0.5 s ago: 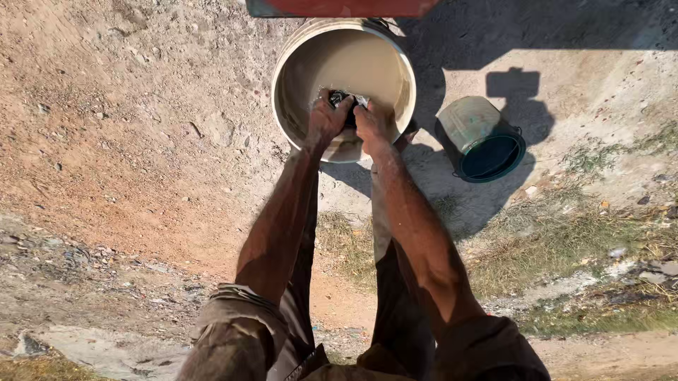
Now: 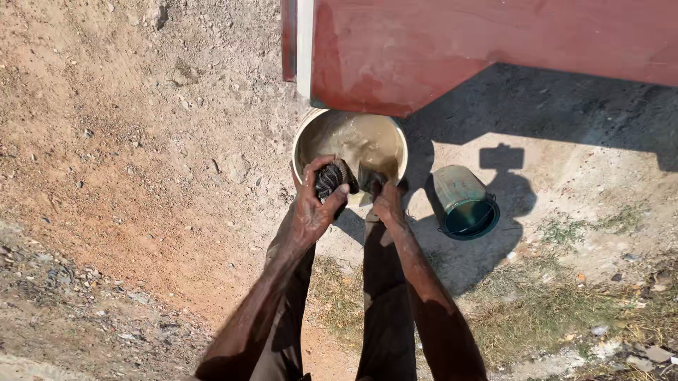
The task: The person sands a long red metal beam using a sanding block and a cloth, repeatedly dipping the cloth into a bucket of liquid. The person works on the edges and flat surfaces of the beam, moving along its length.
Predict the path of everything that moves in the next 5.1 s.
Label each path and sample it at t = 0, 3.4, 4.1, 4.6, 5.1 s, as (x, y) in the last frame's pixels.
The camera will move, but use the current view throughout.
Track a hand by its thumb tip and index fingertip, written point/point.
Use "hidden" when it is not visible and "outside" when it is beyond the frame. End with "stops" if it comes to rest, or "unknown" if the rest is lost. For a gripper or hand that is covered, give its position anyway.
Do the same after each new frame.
black striped cloth: (333, 180) hidden outside (308, 169) (331, 180)
dark sanding block: (371, 180) (458, 217) (378, 218) (350, 151) (368, 169)
right hand: (367, 168)/(371, 160) (465, 216)/(456, 208) (381, 212)/(383, 204) (337, 142)/(347, 136) (367, 166)/(377, 156)

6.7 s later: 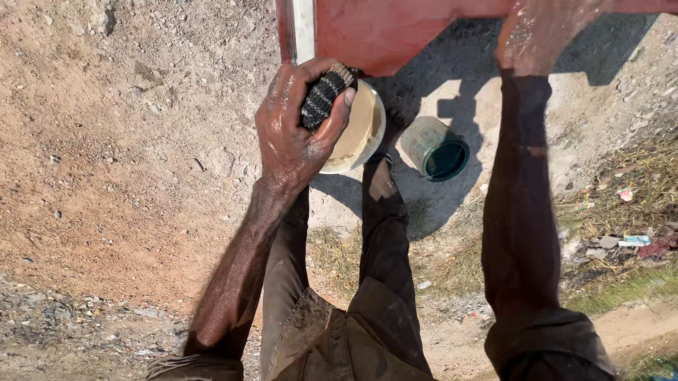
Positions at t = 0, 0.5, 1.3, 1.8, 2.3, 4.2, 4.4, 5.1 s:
black striped cloth: (326, 95) (278, 113) (273, 142) (485, 9) (450, 13) outside outside outside
left hand: (349, 88)/(329, 64) (253, 95)/(258, 80) (271, 126)/(250, 106) (469, 32)/outside (453, 44)/outside (650, 57)/outside (662, 55)/outside (655, 45)/outside

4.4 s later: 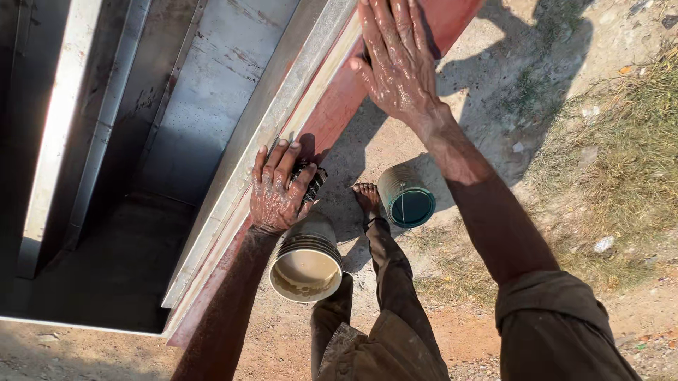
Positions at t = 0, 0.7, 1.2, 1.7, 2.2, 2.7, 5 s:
black striped cloth: (307, 181) (305, 185) (304, 185) (301, 187) (299, 187) (301, 187) (328, 315)
dark sanding block: (392, 30) (385, 43) (381, 52) (392, 57) (405, 62) hidden hidden
left hand: (317, 196)/(313, 165) (310, 194)/(308, 168) (313, 192)/(308, 169) (310, 192)/(305, 169) (308, 192)/(303, 170) (310, 195)/(304, 169) (334, 314)/(323, 306)
right hand: (333, 104)/(337, 55) (351, 83)/(365, 39) (353, 63)/(373, 17) (351, 40)/outside (374, 60)/(417, 30) (374, 76)/(411, 43) (332, 119)/(347, 79)

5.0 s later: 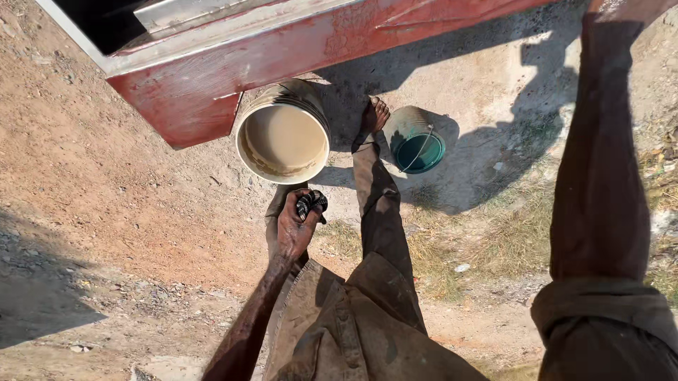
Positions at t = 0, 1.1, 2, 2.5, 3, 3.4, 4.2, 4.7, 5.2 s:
black striped cloth: (310, 205) (236, 208) (166, 126) (155, 132) (177, 123) (190, 117) (286, 143) (270, 178) (211, 119)
dark sanding block: hidden hidden hidden hidden outside (281, 33) (298, 134) (307, 143) (198, 24)
left hand: (319, 208)/(309, 193) (241, 207)/(231, 194) (189, 121)/(144, 109) (177, 121)/(131, 111) (197, 123)/(156, 105) (207, 118)/(164, 108) (292, 127)/(275, 124) (272, 167)/(272, 159) (232, 115)/(185, 90)
right hand: outside (299, 50)/outside unknown

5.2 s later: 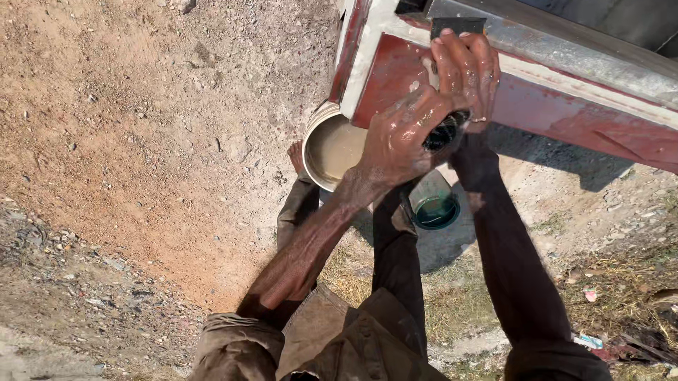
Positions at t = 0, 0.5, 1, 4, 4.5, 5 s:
black striped cloth: (445, 130) (378, 105) (355, 98) (593, 173) (602, 172) (595, 168)
dark sanding block: (458, 42) (555, 88) (647, 130) hidden hidden hidden
left hand: (462, 137)/(458, 98) (389, 98)/(378, 80) (365, 94)/(347, 76) (589, 171)/(604, 170) (599, 174)/(613, 172) (588, 170)/(608, 171)
right hand: (428, 67)/(441, 34) (512, 85)/(533, 53) (606, 148)/(627, 113) unknown

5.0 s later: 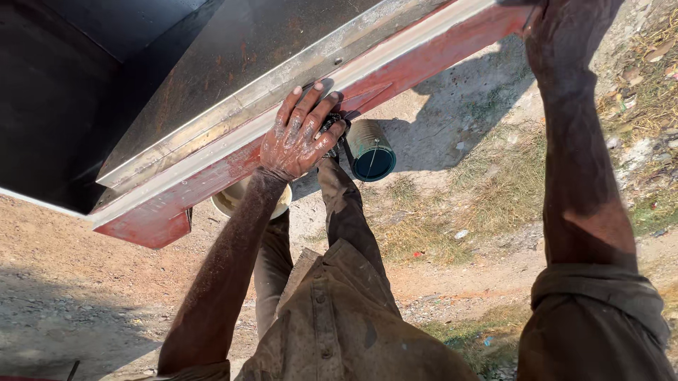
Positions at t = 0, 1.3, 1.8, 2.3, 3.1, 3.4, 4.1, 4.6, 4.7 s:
black striped cloth: (331, 129) (343, 120) (339, 122) (109, 253) (141, 199) (141, 200) (141, 199) (145, 201) (136, 200)
dark sanding block: hidden (468, 28) (374, 58) (337, 73) (156, 180) (154, 178) (146, 168) (128, 184) (116, 198)
left hand: (331, 131)/(341, 124) (339, 114)/(346, 104) (330, 112)/(339, 94) (117, 246)/(83, 253) (139, 191)/(124, 199) (140, 193)/(127, 199) (141, 193)/(127, 201) (144, 193)/(131, 199) (142, 195)/(125, 201)
right hand: (528, 17)/outside (436, 55)/(416, 16) (387, 84)/(366, 62) (351, 96)/(322, 67) (185, 189)/(146, 180) (171, 195)/(131, 176) (180, 191)/(130, 177) (168, 207)/(114, 200) (160, 206)/(102, 203)

